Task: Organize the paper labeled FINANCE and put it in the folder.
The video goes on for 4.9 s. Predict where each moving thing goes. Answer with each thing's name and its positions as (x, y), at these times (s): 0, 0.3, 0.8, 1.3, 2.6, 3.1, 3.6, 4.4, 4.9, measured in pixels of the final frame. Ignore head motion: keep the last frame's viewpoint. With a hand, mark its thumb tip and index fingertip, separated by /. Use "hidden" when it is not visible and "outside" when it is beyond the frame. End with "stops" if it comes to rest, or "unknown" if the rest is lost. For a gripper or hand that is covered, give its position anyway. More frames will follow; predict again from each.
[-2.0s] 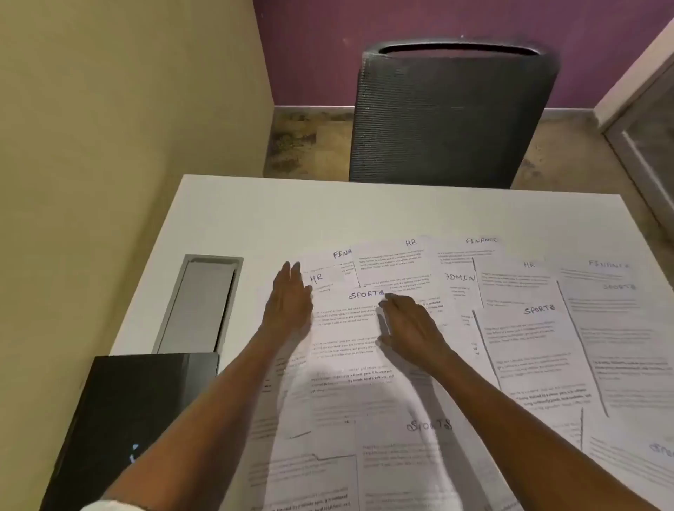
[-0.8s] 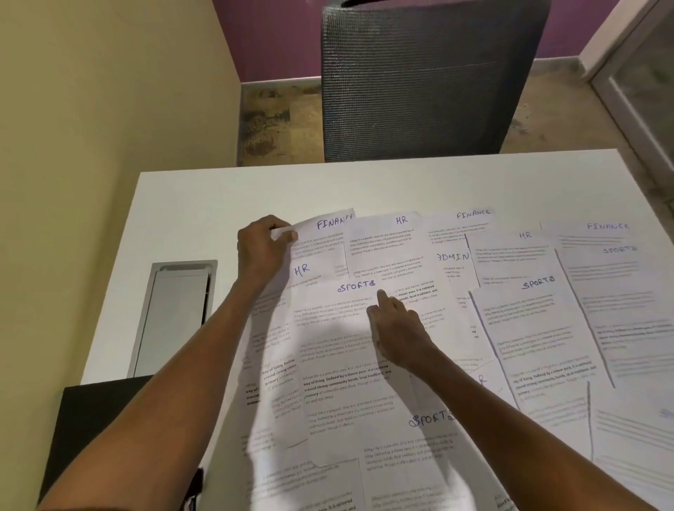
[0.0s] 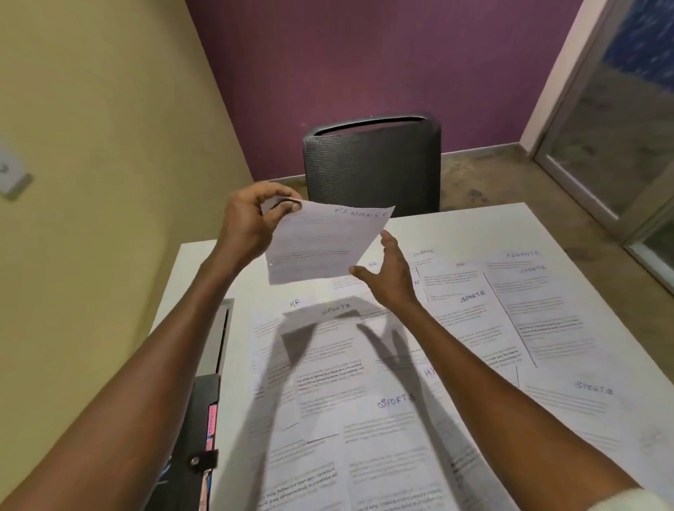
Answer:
paper sheet labeled FINANCE: (321, 240) (332, 271) (350, 312) (355, 270) (322, 235) (331, 271) hidden hidden hidden
paper sheet labeled FINANCE: (421, 260) (421, 260) (421, 260) (421, 260) (436, 194) (421, 245) (434, 351) (463, 318) (437, 352)
left hand: (295, 202)/(298, 201) (281, 207)/(274, 187) (333, 311)/(334, 302) (342, 266)/(340, 267) (313, 239)/(318, 235) (338, 253)/(347, 247) (399, 355)/(420, 354) (417, 337)/(422, 327) (397, 363)/(399, 360)
right hand: (351, 267)/(379, 234) (377, 287)/(382, 294) (386, 317)/(386, 321) (435, 270)/(437, 268) (457, 160)/(464, 161) (459, 146)/(455, 136) (467, 260)/(494, 257) (505, 320)/(506, 305) (473, 370)/(479, 360)

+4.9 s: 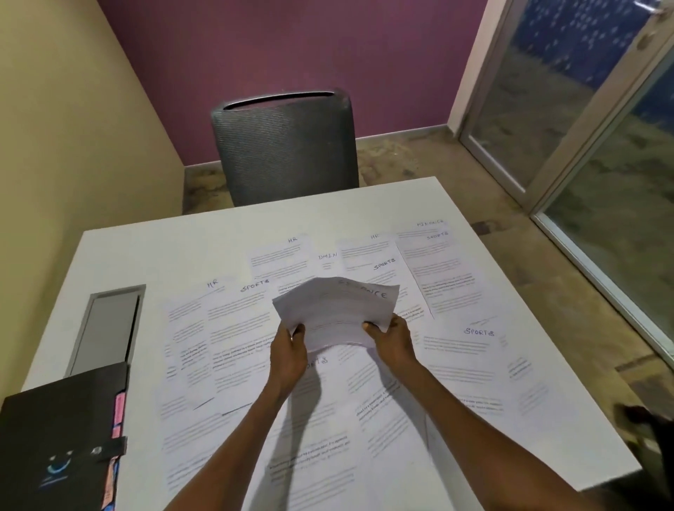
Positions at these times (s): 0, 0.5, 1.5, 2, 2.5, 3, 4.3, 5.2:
paper sheet labeled FINANCE: (337, 313) (349, 285) (354, 243) (345, 242) (326, 222) (325, 219) hidden hidden
paper sheet labeled FINANCE: (423, 228) (423, 228) (417, 229) (419, 220) (428, 153) (420, 150) (359, 267) (344, 318)
left hand: (299, 327)/(303, 325) (319, 288)/(324, 287) (339, 236)/(339, 234) (331, 235)/(331, 232) (310, 216)/(311, 213) (302, 211)/(301, 206) (336, 275)/(336, 273) (322, 332)/(317, 327)
right hand: (367, 326)/(375, 317) (388, 293)/(387, 288) (436, 223)/(451, 219) (441, 215)/(445, 214) (457, 125)/(459, 128) (448, 85)/(442, 84) (394, 259)/(394, 245) (384, 337)/(385, 328)

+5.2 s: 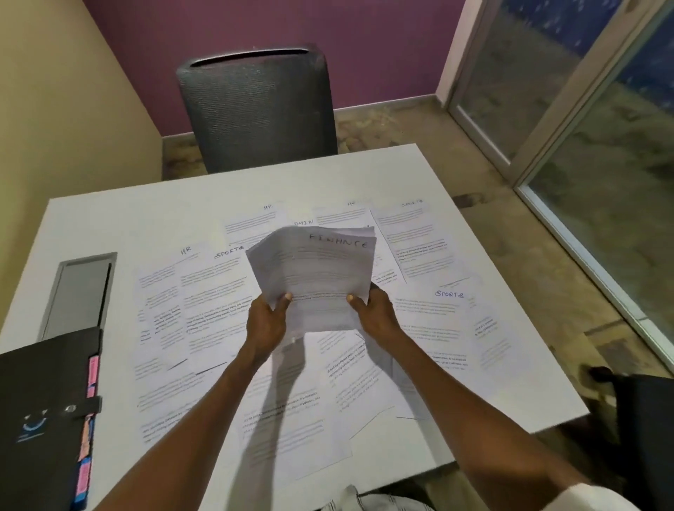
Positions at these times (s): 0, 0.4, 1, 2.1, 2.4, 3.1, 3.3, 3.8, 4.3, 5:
paper sheet labeled FINANCE: (314, 279) (302, 282) (264, 313) (173, 341) (181, 353) (189, 352) (190, 352) (181, 360) (175, 359) (172, 333)
left hand: (289, 291)/(286, 287) (285, 293)/(285, 294) (247, 331)/(244, 324) (148, 362)/(150, 350) (158, 375)/(160, 365) (164, 375)/(167, 365) (166, 376)/(168, 364) (160, 381)/(163, 370) (152, 378)/(155, 367) (150, 351)/(153, 340)
right hand: (350, 295)/(353, 287) (355, 308)/(353, 301) (382, 398)/(385, 401) (297, 414)/(295, 408) (290, 472)/(294, 446) (306, 444)/(296, 428) (296, 425)/(291, 426) (290, 415)/(285, 422) (279, 411)/(271, 405) (275, 384)/(278, 384)

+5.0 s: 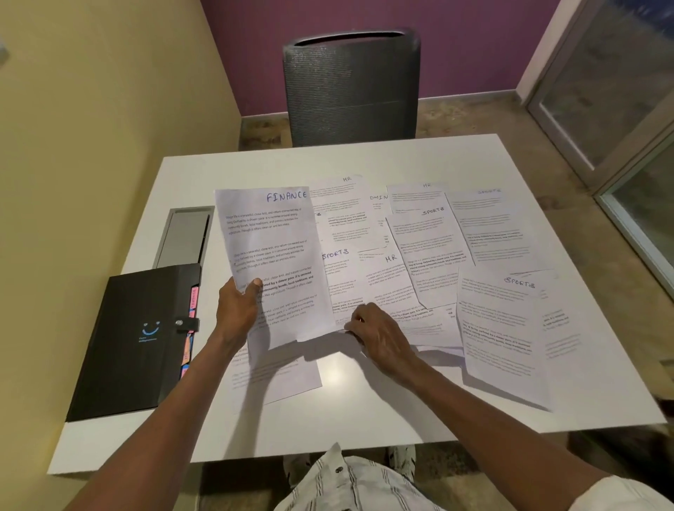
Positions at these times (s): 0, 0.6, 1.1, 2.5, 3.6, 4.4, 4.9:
paper sheet labeled FINANCE: (274, 269) (271, 256) (282, 282) hidden hidden hidden hidden
paper sheet labeled FINANCE: (363, 329) (357, 317) (300, 205) (356, 244) (397, 270) (384, 295) (371, 299)
paper sheet labeled SPORTS: (503, 332) (503, 332) (503, 332) (503, 332) (503, 332) (539, 332) (599, 285)
left hand: (257, 279)/(258, 272) (260, 275)/(258, 271) (266, 278)/(265, 276) (338, 257)/(328, 245) (382, 272)/(383, 264) (372, 293)/(372, 286) (358, 298)/(358, 290)
right hand: (354, 327)/(355, 329) (352, 244)/(349, 241) (314, 181)/(310, 174) (397, 244)/(396, 233) (443, 280)/(438, 280) (524, 360)/(529, 359) (522, 324)/(529, 320)

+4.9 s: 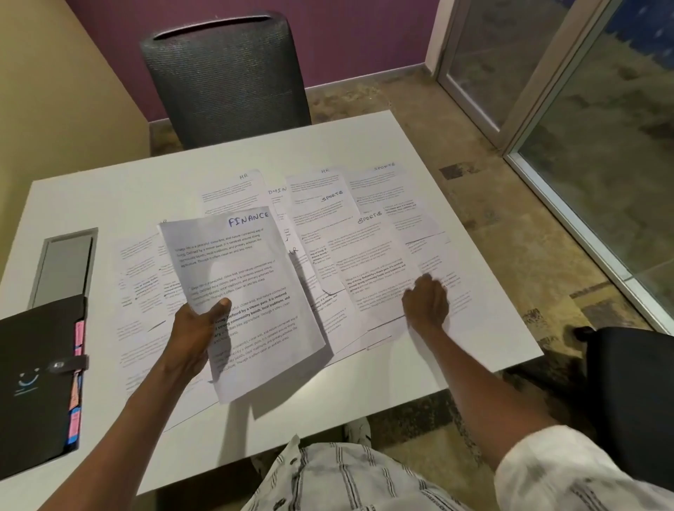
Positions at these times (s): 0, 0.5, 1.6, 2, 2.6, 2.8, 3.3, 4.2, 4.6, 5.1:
paper sheet labeled FINANCE: (245, 300) (255, 293) (267, 280) (253, 283) (215, 309) (226, 314) (233, 323) (218, 315) (214, 303) hidden
paper sheet labeled FINANCE: hidden (401, 325) (384, 313) (369, 269) (327, 266) (328, 311) (331, 315) (324, 286) (293, 246) (286, 286)
left hand: (231, 302)/(230, 294) (238, 294)/(238, 285) (250, 281)/(248, 275) (238, 285)/(237, 279) (202, 308)/(198, 301) (213, 313)/(211, 306) (219, 324)/(218, 317) (205, 319)/(204, 313) (213, 300)/(208, 295) (247, 293)/(257, 289)
right hand: (413, 292)/(420, 287) (402, 360)/(395, 338) (386, 294)/(390, 300) (361, 208)/(358, 209) (355, 313)/(350, 314) (354, 369)/(355, 353) (365, 331)/(389, 304) (375, 296)/(378, 296) (350, 273)/(353, 275) (306, 262)/(329, 237)

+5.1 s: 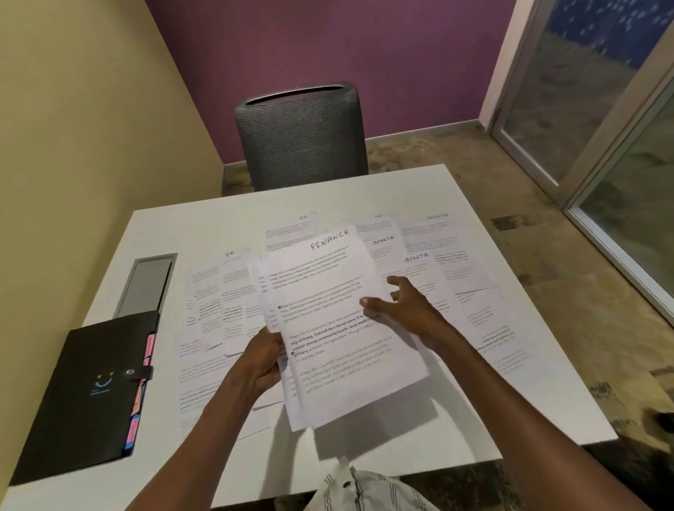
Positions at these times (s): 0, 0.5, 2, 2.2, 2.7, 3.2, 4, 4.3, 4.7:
paper sheet labeled FINANCE: (339, 325) (349, 317) (353, 309) (352, 310) (361, 332) (348, 308) (263, 319) (221, 327) (228, 340)
left hand: (303, 327)/(312, 324) (288, 292)/(320, 308) (312, 304)/(324, 301) (310, 307)/(323, 302) (319, 337)/(324, 336) (304, 312)/(311, 325) (215, 329)/(233, 330) (160, 341)/(170, 347) (127, 391)/(100, 394)
right hand: (362, 304)/(383, 282) (377, 309)/(381, 292) (388, 302)/(389, 288) (386, 303)/(386, 289) (388, 335)/(391, 321) (387, 305)/(388, 290) (289, 302)/(295, 289) (244, 316)/(254, 304) (247, 328)/(261, 320)

